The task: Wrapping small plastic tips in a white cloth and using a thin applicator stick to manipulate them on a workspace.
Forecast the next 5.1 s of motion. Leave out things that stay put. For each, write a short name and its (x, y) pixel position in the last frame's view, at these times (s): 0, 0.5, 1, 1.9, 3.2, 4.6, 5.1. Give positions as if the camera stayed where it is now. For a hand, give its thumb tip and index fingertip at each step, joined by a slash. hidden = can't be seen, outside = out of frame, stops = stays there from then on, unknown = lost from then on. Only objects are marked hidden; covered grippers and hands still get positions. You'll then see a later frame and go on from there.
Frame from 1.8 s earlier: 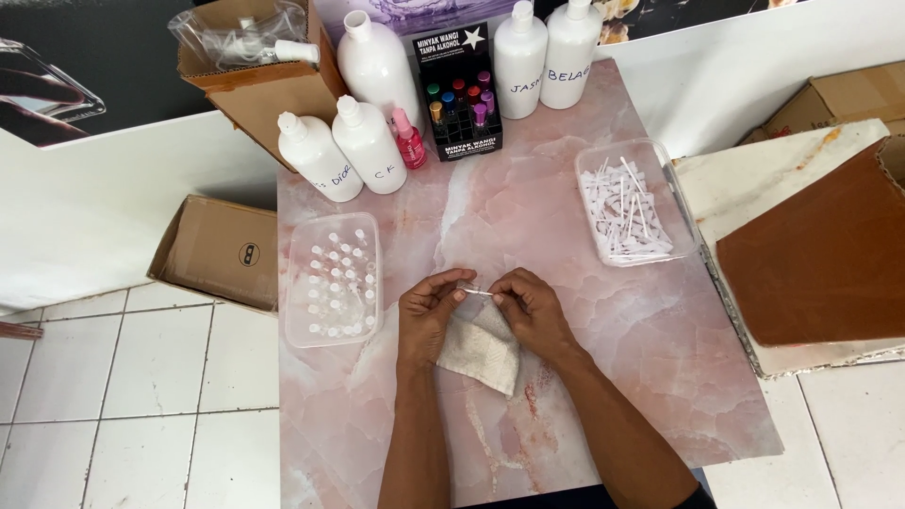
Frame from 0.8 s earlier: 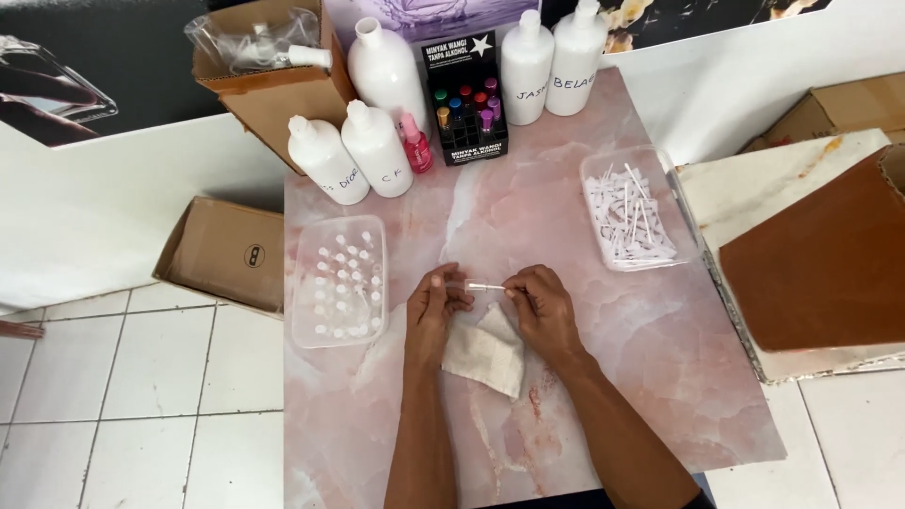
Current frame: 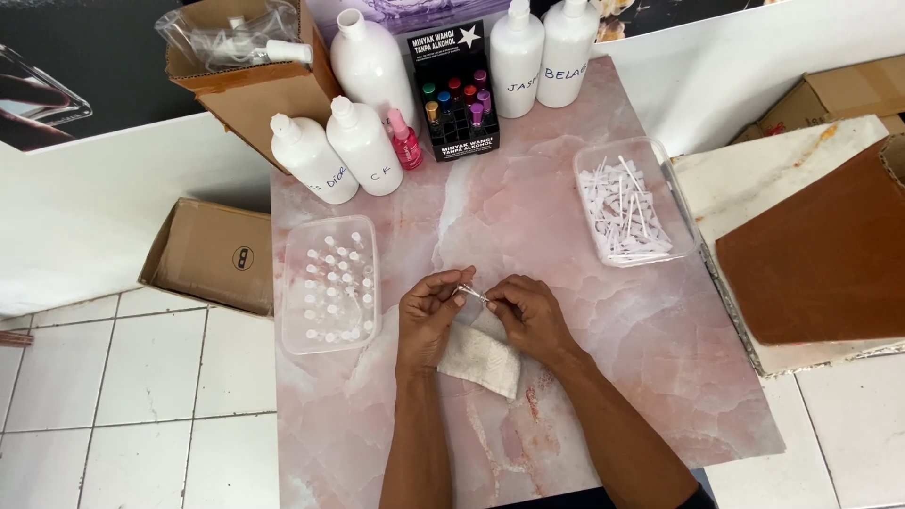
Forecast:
left hand: (468, 297)/(458, 275) (466, 286)/(460, 274) (469, 287)/(460, 270) (468, 285)/(463, 270) (459, 283)/(459, 271) (461, 289)/(457, 276) (452, 285)/(449, 272)

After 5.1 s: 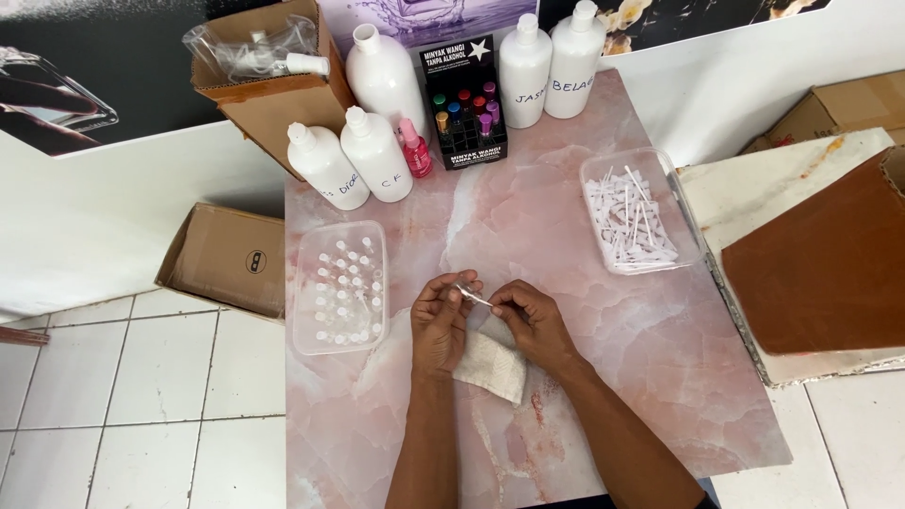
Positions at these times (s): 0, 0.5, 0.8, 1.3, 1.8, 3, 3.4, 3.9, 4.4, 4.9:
small clear glass bottle: (468, 287) (472, 292) (475, 292) (473, 289) (474, 289) (460, 285) (464, 289) (470, 292) (462, 286) (449, 280)
white cotton swab: (482, 301) (485, 305) (483, 299) (487, 298) (487, 298) (487, 295) (491, 293) (487, 302) (489, 294) (500, 288)
left hand: (459, 290)/(456, 277) (473, 297)/(462, 286) (472, 293)/(467, 281) (478, 294)/(462, 279) (480, 293)/(468, 271) (457, 285)/(450, 270) (476, 286)/(465, 274) (481, 295)/(473, 280) (468, 288)/(461, 269) (439, 280)/(435, 271)
right hand: (494, 306)/(486, 306) (488, 309)/(485, 308) (486, 308)/(486, 306) (492, 303)/(486, 305) (495, 302)/(489, 303) (497, 301)/(493, 301) (506, 294)/(495, 294) (494, 302)/(483, 303) (501, 301)/(492, 301) (512, 293)/(503, 294)

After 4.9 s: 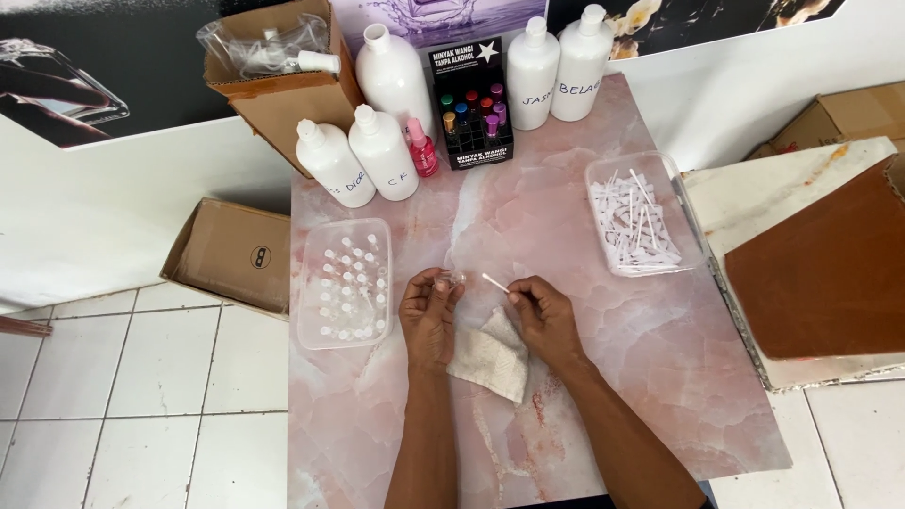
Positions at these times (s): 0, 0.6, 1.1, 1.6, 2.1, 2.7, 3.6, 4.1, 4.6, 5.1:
small clear glass bottle: (452, 280) (454, 284) (469, 294) (464, 289) (465, 284) (462, 282) (482, 293) (476, 286) (483, 291) (487, 293)
white cotton swab: (503, 288) (491, 294) (494, 298) (497, 295) (506, 286) (492, 291) (495, 295) (493, 293) (531, 281) (533, 288)
left hand: (443, 279)/(439, 270) (451, 280)/(447, 267) (478, 288)/(473, 275) (463, 283)/(459, 275) (460, 282)/(455, 272) (462, 284)/(457, 270) (491, 302)/(475, 267) (485, 295)/(473, 270) (481, 293)/(471, 278) (488, 296)/(479, 286)

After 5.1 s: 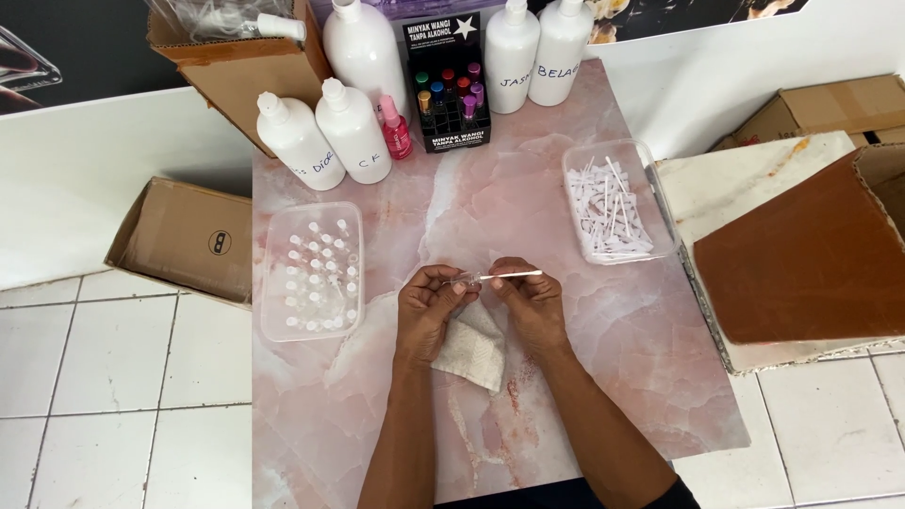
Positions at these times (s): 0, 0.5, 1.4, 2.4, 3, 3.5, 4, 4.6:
small clear glass bottle: (464, 281) (439, 274) (458, 281) (459, 281) (434, 266) (442, 270) (440, 272) (436, 274)
white cotton swab: (511, 276) (473, 270) (471, 284) (471, 289) (489, 268) (491, 267) (507, 265) (507, 265)
white cloth: (471, 348) (471, 348) (471, 348) (471, 348) (471, 348) (471, 348) (463, 354) (478, 326)
left hand: (464, 285)/(455, 274) (451, 273)/(441, 259) (465, 286)/(451, 258) (467, 288)/(455, 262) (433, 270)/(420, 268) (440, 271)/(433, 250) (436, 273)/(431, 255) (436, 276)/(428, 261)
right hand: (491, 277)/(495, 272) (494, 277)/(485, 263) (486, 286)/(477, 278) (482, 288)/(471, 289) (493, 279)/(489, 277) (500, 278)/(499, 272) (462, 323)/(474, 302) (493, 293)/(508, 264)

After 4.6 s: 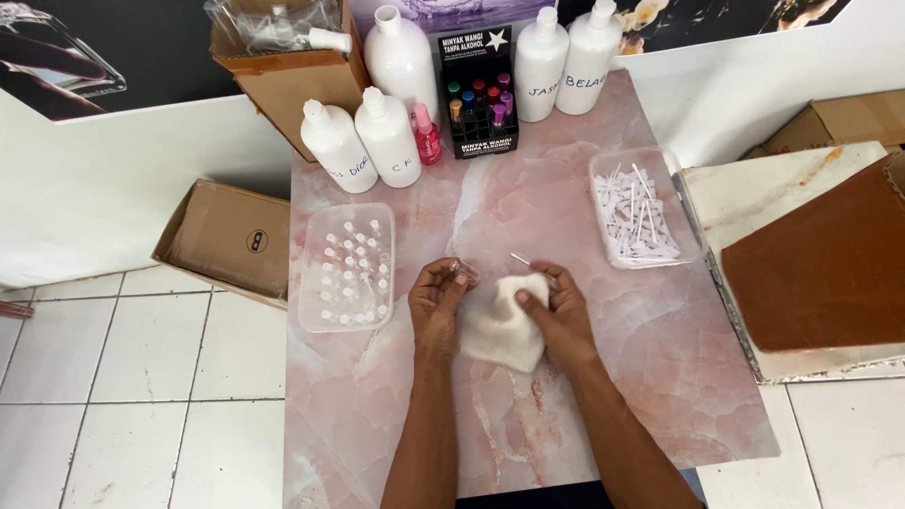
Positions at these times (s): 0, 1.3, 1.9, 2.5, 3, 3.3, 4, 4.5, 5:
small clear glass bottle: (464, 273) (481, 287) (488, 286) (488, 285) (487, 284) (487, 284) hidden hidden hidden
white cloth: (505, 324) (496, 302) (507, 308) (487, 297) (497, 309) (503, 310) (510, 305) (498, 295) (486, 298)
left hand: (464, 275)/(456, 260) (482, 283)/(481, 274) (499, 291)/(490, 274) (483, 285)/(480, 272) (492, 291)/(492, 280) (494, 286)/(490, 269) (516, 307)/(503, 296) (495, 291)/(483, 268) (485, 296)/(482, 284)
right hand: (520, 292)/(534, 265) (498, 300)/(498, 278) (499, 289)/(498, 281) (489, 302)/(489, 283) (503, 289)/(495, 281) (502, 291)/(495, 286) (516, 279)/(506, 279) (502, 286)/(501, 278) (497, 297)/(486, 282)

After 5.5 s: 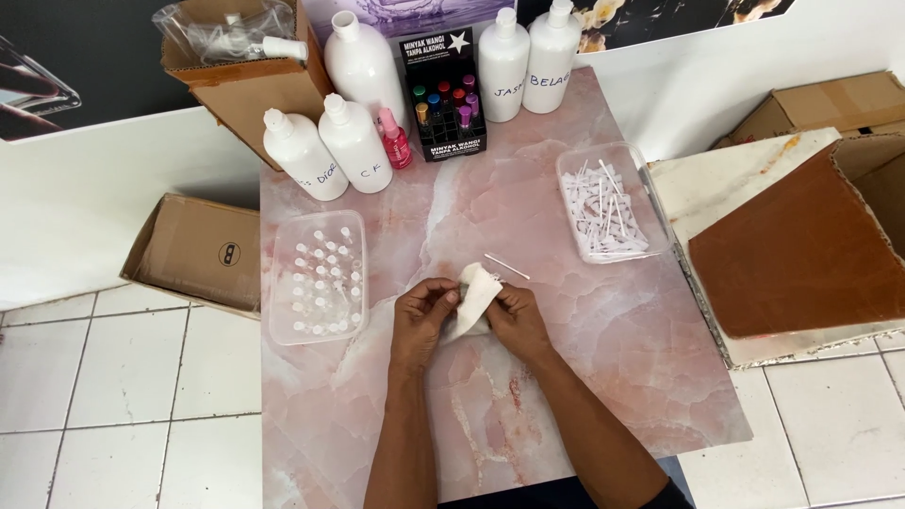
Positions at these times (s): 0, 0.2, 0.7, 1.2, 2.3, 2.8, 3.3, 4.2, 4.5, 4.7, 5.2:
white cloth: (475, 300) (470, 295) (478, 307) (476, 296) (463, 300) (456, 322) (498, 314) (459, 285) stops
left hand: (458, 292)/(457, 286) (462, 292)/(453, 268) (467, 291)/(462, 276) (460, 288)/(451, 267) (457, 283)/(464, 279) (431, 278)/(440, 271) (414, 276)/(438, 262) (459, 293)/(449, 274) (449, 289)/(439, 264) (454, 293)/(441, 270) (456, 291)/(447, 271)
right hand: (478, 301)/(469, 300) (468, 297)/(463, 287) (483, 300)/(475, 305) (480, 287)/(471, 283) (460, 305)/(472, 297) (478, 312)/(465, 313) (536, 292)/(531, 295) (458, 272)/(457, 269) (456, 279)/(453, 269) (459, 290)/(458, 271) (466, 286)/(460, 278)

